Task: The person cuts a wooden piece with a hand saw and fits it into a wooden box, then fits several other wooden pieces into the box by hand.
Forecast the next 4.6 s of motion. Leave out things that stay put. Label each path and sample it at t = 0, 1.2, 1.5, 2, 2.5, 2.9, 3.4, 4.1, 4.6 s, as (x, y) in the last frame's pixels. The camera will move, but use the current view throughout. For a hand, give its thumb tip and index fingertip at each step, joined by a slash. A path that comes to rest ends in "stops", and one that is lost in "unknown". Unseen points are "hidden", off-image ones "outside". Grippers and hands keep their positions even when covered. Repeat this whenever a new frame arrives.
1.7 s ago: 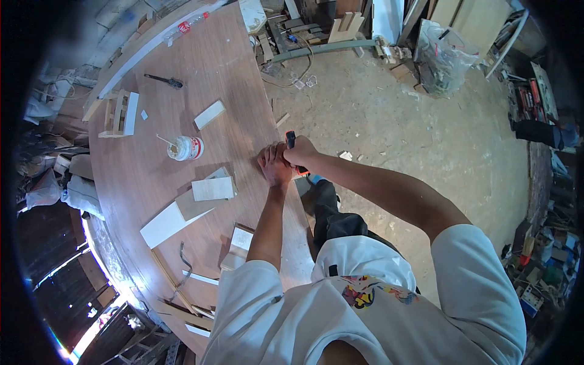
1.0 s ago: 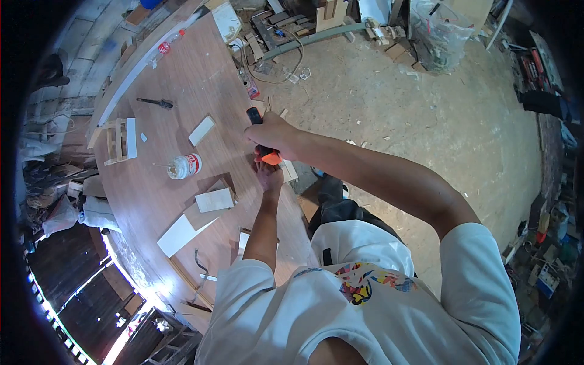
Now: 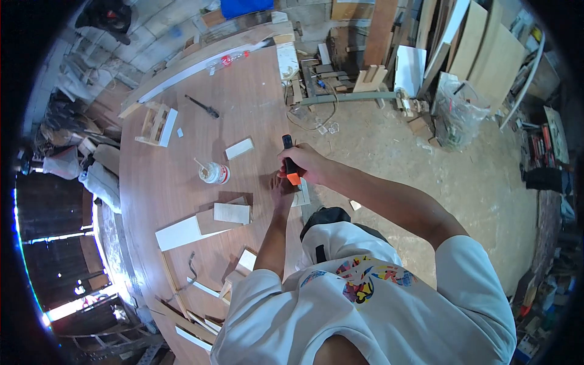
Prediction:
hand saw with orange and black handle: (291, 167) (310, 168) (308, 168) (317, 177) (339, 149) (345, 149) (339, 166) (308, 174) (304, 188)
small pale wooden board: (299, 193) (303, 185) (302, 189) (302, 184) (302, 130) (305, 129) (309, 164) (299, 194) (299, 200)
left hand: (295, 182)/(287, 174) (296, 173)/(291, 162) (295, 179)/(293, 167) (297, 176)/(292, 172) (305, 141)/(300, 134) (303, 131)/(296, 122) (304, 153)/(298, 144) (290, 183)/(286, 177) (297, 188)/(295, 182)
right hand: (279, 156)/(282, 158) (309, 167)/(315, 164) (305, 163)/(310, 159) (321, 182)/(328, 177) (349, 184)/(355, 183) (354, 190)/(363, 186) (347, 170)/(351, 160) (302, 168)/(305, 165) (293, 185)/(299, 182)

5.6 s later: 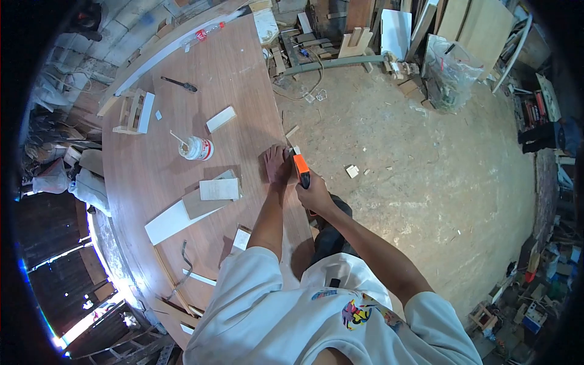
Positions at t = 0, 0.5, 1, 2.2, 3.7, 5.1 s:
hand saw with orange and black handle: (298, 162) (301, 161) (314, 206) (302, 173) (301, 165) (299, 160)
right hand: (299, 183)/(300, 179) (294, 175)/(300, 172) (307, 247)/(314, 244) (302, 207)/(305, 204) (299, 190)/(303, 188) (295, 183)/(297, 177)

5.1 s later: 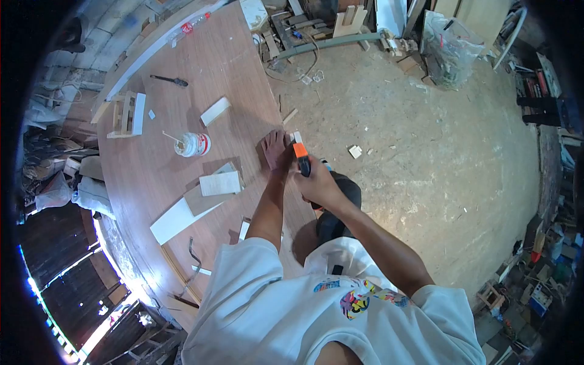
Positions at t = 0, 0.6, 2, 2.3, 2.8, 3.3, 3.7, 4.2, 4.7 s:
hand saw with orange and black handle: (298, 150) (298, 149) (308, 171) (299, 153) (308, 167) (300, 159) (300, 159) (317, 175) (300, 153)
right hand: (297, 174)/(298, 167) (299, 179)/(301, 175) (312, 210)/(314, 206) (305, 189)/(307, 186) (313, 205)/(314, 200) (304, 192)/(307, 186) (308, 196)/(309, 191) (325, 220)/(326, 214) (304, 187)/(307, 181)

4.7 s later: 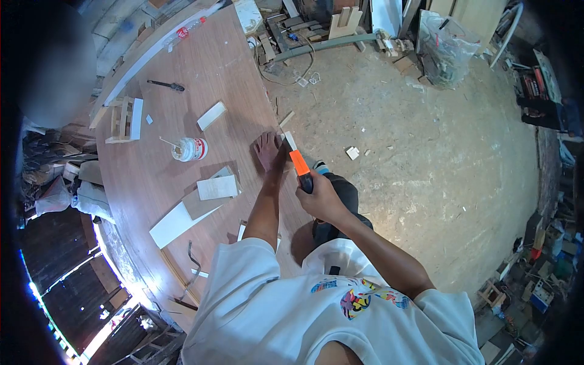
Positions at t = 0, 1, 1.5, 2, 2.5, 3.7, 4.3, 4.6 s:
hand saw with orange and black handle: (295, 156) (310, 177) (296, 157) (295, 165) (306, 176) (296, 161) (292, 160) (305, 184)
right hand: (299, 190)/(302, 185) (317, 224)/(317, 215) (301, 192)/(304, 188) (303, 206)/(305, 201) (313, 224)/(314, 214) (304, 199)/(306, 191) (301, 200)/(300, 189) (313, 236)/(311, 218)

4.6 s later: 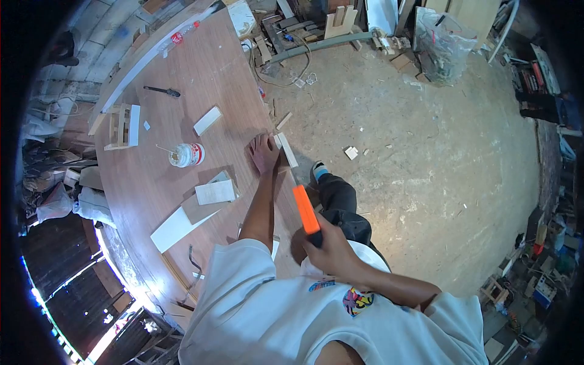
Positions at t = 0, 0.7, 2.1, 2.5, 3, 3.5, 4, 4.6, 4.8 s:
hand saw with orange and black handle: (298, 189) (294, 177) (287, 167) (298, 191) (290, 177) (286, 159) (299, 187) (319, 180) (328, 176)
right hand: (307, 240)/(305, 223) (301, 222)/(302, 211) (296, 203)/(296, 193) (307, 235)/(305, 218) (298, 224)/(296, 204) (294, 199)/(294, 189) (309, 234)/(308, 221) (321, 219)/(323, 212) (330, 220)/(332, 213)

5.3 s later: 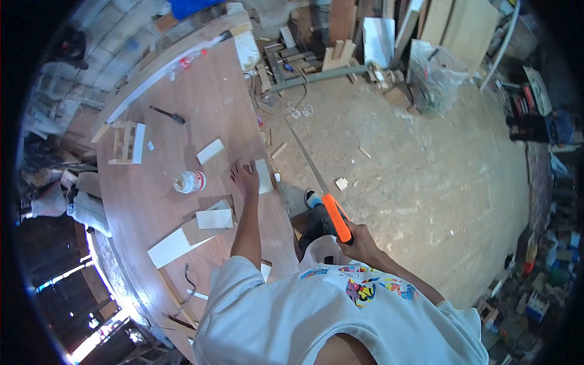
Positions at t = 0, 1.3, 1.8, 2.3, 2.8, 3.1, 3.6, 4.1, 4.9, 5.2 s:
hand saw with orange and black handle: (325, 192) (219, 131) (224, 141) (228, 155) (223, 189) stops
small pale wooden board: (261, 177) (196, 190) (195, 232) (234, 277) (247, 295) (252, 290) (242, 278) (242, 274) (261, 263) (261, 258)
small plywood piece: hidden hidden hidden hidden (260, 294) (272, 295) (287, 294) (266, 302) (262, 290) (268, 291)
left hand: (254, 161)/(240, 158) (195, 218)/(171, 194) (215, 230)/(189, 235) (246, 274)/(222, 283) (252, 299)/(243, 297) (254, 301)/(254, 297) (281, 301)/(282, 295) (272, 298)/(257, 307) (262, 292)/(258, 293) (269, 294)/(251, 294)
right hand: (339, 240)/(338, 231) (265, 176)/(251, 167) (263, 179)/(249, 173) (267, 186)/(251, 177) (256, 287)/(242, 290) (247, 281)/(238, 283) (235, 270)/(230, 269) (238, 267)/(228, 267) (264, 261)/(259, 258) (264, 258)/(261, 254)

